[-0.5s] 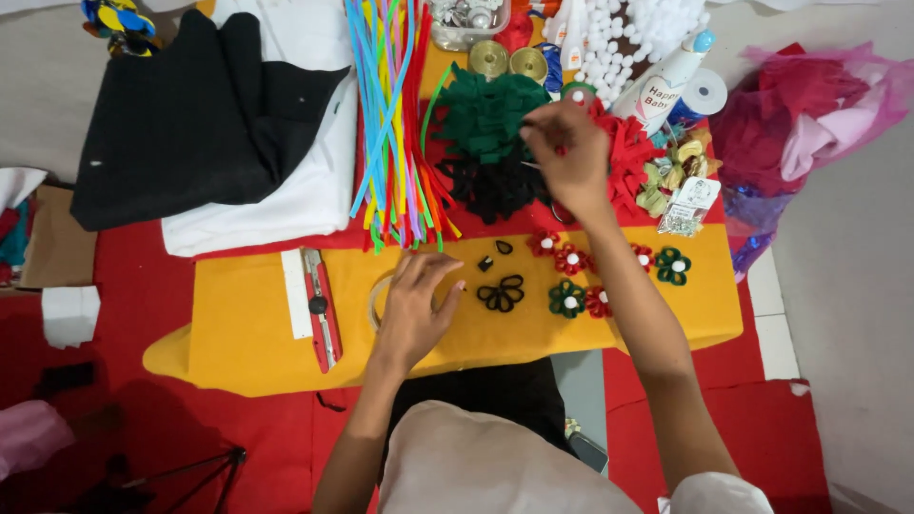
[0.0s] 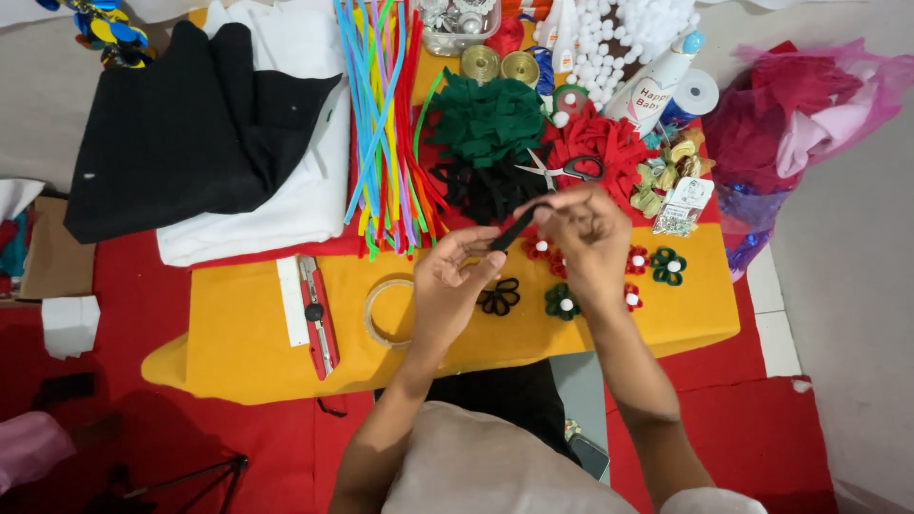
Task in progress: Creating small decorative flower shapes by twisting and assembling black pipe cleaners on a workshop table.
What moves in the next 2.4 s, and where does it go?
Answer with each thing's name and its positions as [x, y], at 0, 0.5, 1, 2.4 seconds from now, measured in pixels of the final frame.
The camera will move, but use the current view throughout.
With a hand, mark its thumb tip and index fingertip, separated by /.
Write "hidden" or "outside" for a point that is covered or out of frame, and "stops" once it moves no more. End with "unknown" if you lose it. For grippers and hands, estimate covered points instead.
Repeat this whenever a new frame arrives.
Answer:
black pipe cleaner piece: [517, 226] [514, 246] [530, 300] [510, 262]
left hand: [505, 259]/[495, 234] [482, 262]/[477, 254] [491, 280]/[501, 278] [499, 269]/[501, 263]
right hand: [537, 213]/[549, 202] [544, 236]/[549, 236] [540, 280]/[538, 277] [521, 267]/[515, 263]

